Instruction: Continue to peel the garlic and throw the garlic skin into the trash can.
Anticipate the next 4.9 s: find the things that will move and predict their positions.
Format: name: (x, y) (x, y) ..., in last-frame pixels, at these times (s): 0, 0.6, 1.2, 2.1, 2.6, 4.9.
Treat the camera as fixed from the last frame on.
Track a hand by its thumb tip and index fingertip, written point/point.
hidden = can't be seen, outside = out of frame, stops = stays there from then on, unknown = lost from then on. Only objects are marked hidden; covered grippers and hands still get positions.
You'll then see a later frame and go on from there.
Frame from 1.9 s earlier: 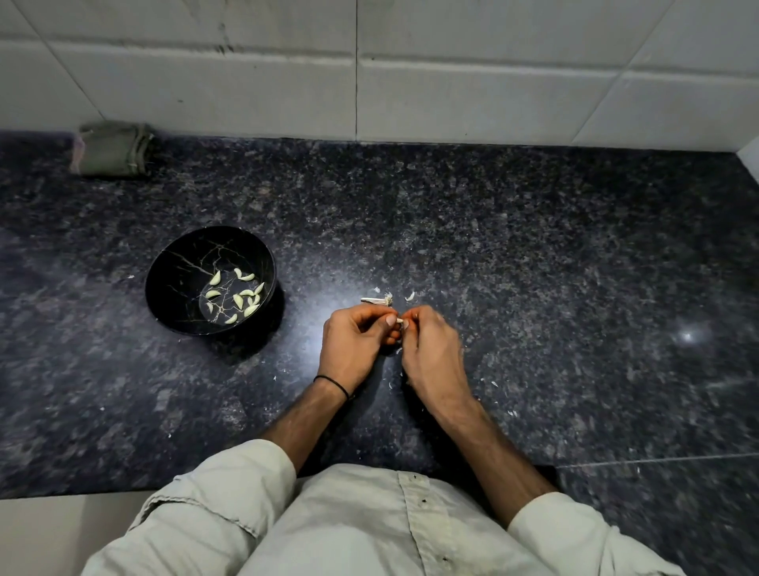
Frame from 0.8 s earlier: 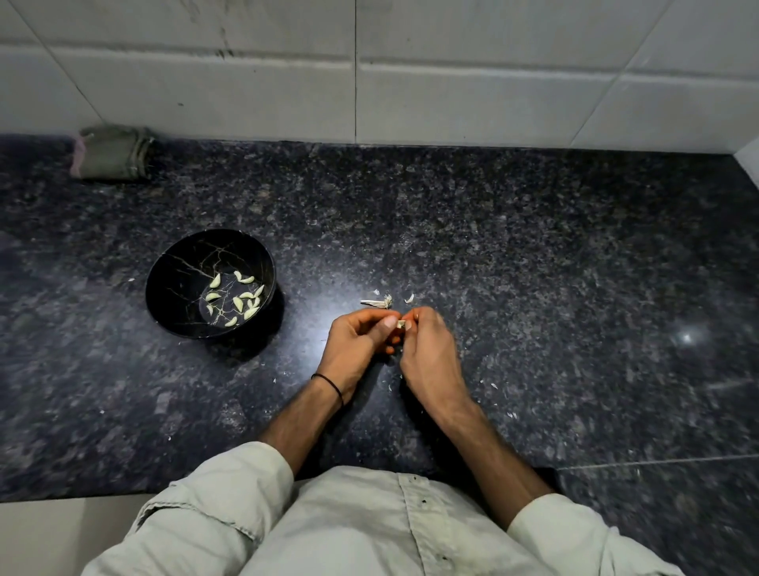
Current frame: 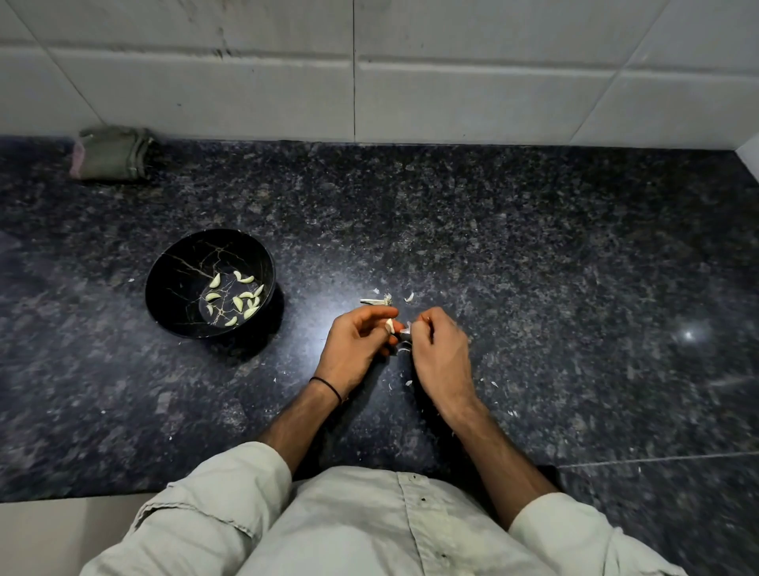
garlic clove: (390, 325) (370, 314) (354, 321) (350, 317) stops
bunch of garlic skins: (404, 344) (404, 344) (401, 349) hidden hidden outside
left hand: (385, 329)/(394, 314) (372, 319)/(377, 309) (344, 321)/(355, 315) (359, 351)/(377, 345) (382, 354)/(402, 347) outside
right hand: (421, 322)/(418, 333) (414, 320)/(407, 318) (416, 353)/(401, 334) (440, 391)/(422, 379) (434, 381)/(423, 377) outside

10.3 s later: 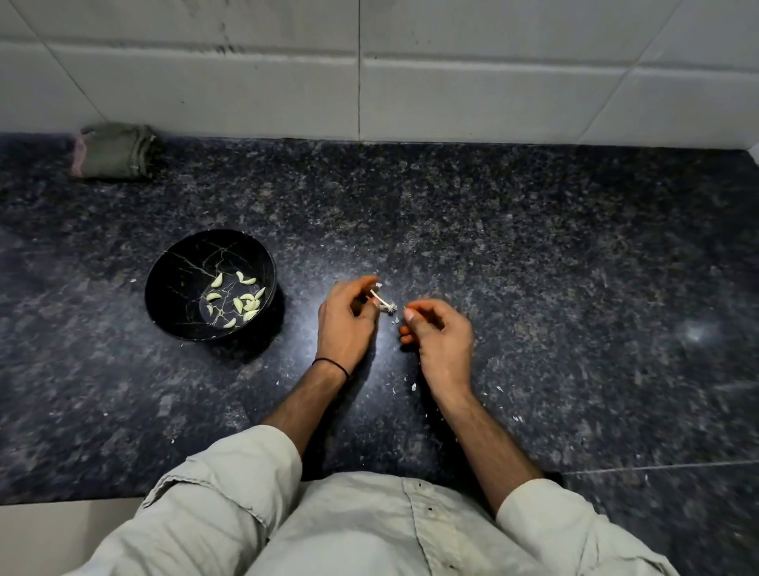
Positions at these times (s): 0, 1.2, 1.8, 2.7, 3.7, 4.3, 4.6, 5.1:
small garlic clove: hidden (395, 326) (403, 322) (410, 320) (399, 321) (406, 323) (413, 324) (405, 323)
left hand: (371, 303)/(378, 280) (385, 323)/(389, 327) (397, 321)/(395, 325) (384, 315)/(384, 324) (389, 321)/(393, 325) (401, 319)/(401, 324) (406, 328)/(405, 321) (401, 327)/(409, 318)
right hand: (410, 312)/(408, 311) (408, 327)/(396, 329) (410, 327)/(395, 330) (418, 323)/(409, 320) (404, 324)/(399, 329) (415, 320)/(412, 324) (423, 319)/(419, 319) (427, 317)/(419, 329)

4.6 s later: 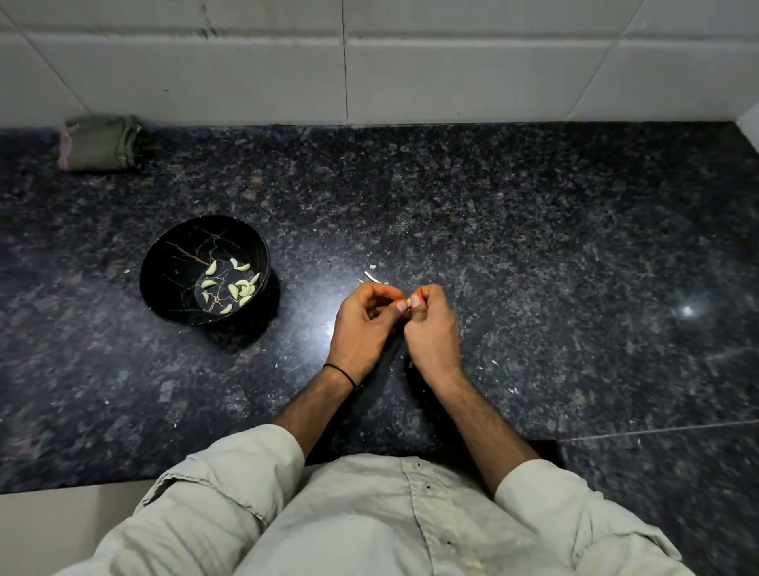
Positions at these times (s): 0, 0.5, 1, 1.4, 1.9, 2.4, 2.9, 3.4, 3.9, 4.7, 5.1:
small garlic clove: (408, 303) (400, 301) (394, 299) (392, 299) (392, 304) (389, 301) (394, 306) (394, 304) (390, 297) (397, 306) (393, 304)
left hand: (401, 306)/(400, 299) (396, 306)/(404, 296) (391, 306)/(395, 294) (389, 304)/(392, 296) (387, 308)/(397, 294) (389, 305)/(393, 292) (389, 311)/(396, 300) (392, 309)/(402, 299) (381, 303)/(392, 294) (396, 309)/(402, 306) (388, 307)/(393, 310)
right hand: (417, 297)/(413, 298) (421, 295)/(414, 307) (402, 299)/(397, 300) (398, 295)/(394, 296) (408, 294)/(403, 297) (398, 299)/(398, 302) (402, 305)/(401, 307) (403, 299)/(403, 303) (413, 308)/(412, 305) (406, 297)/(403, 307) (399, 300)/(402, 314)

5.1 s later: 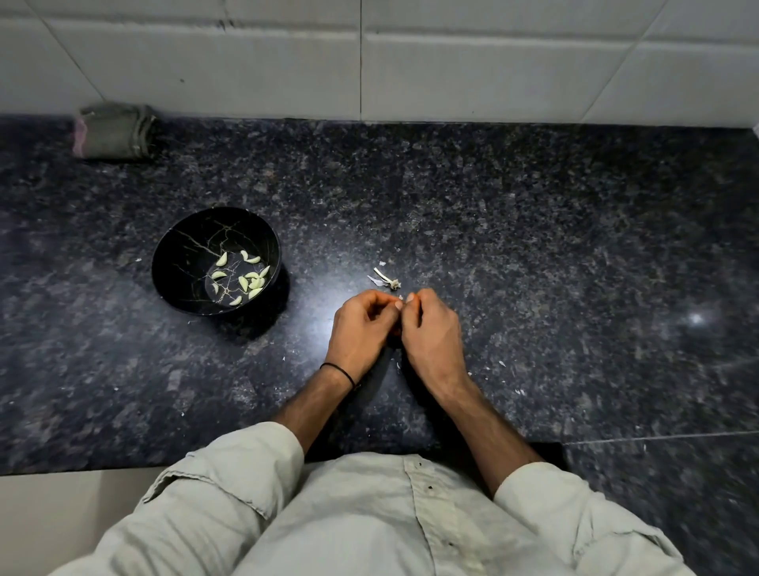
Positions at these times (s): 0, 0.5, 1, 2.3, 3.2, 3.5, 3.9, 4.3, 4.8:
garlic stalk with root base: (387, 279) (387, 279) (387, 279) (404, 346) (373, 357) (362, 361) (306, 369) (284, 371) (283, 369)
small garlic clove: (402, 302) hidden hidden hidden (337, 306) stops
left hand: (397, 304)/(402, 308) (385, 307)/(387, 299) (363, 291)/(370, 301) (342, 326)/(355, 309) (377, 319)/(420, 320) (363, 326)/(379, 329) (301, 332)/(320, 335) (278, 334)/(300, 335) (281, 331)/(303, 334)
right hand: (409, 297)/(411, 311) (415, 310)/(409, 300) (410, 310)/(405, 301) (421, 365)/(408, 340) (385, 353)/(376, 349) (393, 339)/(386, 331) (374, 309)/(360, 306) (357, 306)/(352, 303) (352, 310)/(342, 306)

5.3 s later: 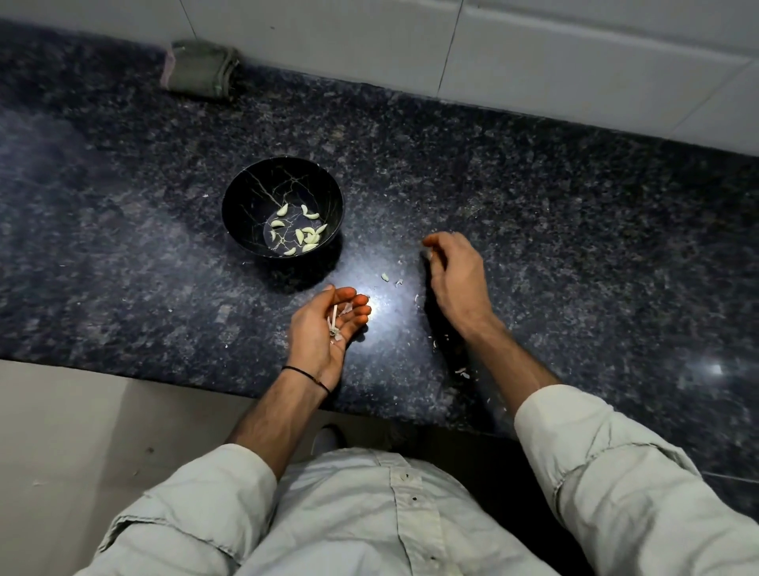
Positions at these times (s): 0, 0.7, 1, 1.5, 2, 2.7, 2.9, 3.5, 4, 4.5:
garlic stalk with root base: (334, 324) (339, 333) (341, 344) (329, 433) (370, 446) (383, 444) (383, 445) (383, 446) (388, 452) (446, 505)
garlic skin scraps: (416, 298) (428, 352) (432, 360) (432, 360) (427, 377) (419, 398) (400, 407) (379, 451) (386, 460) (448, 507)
left hand: (333, 289)/(355, 296) (341, 296)/(364, 305) (343, 306)/(366, 315) (334, 388)/(360, 406) (366, 415)/(397, 412) (377, 417)/(411, 415) (374, 418)/(408, 417) (365, 398)/(399, 409) (378, 404)/(412, 429) (468, 485)/(484, 539)
right hand: (435, 251)/(427, 246) (442, 352)/(434, 340) (487, 334)/(477, 323) (503, 280)/(486, 277) (390, 352)/(373, 386) (445, 353)/(400, 371) (403, 339)/(363, 376) (386, 384)/(354, 433) (391, 409)/(364, 442) (576, 546)/(525, 531)

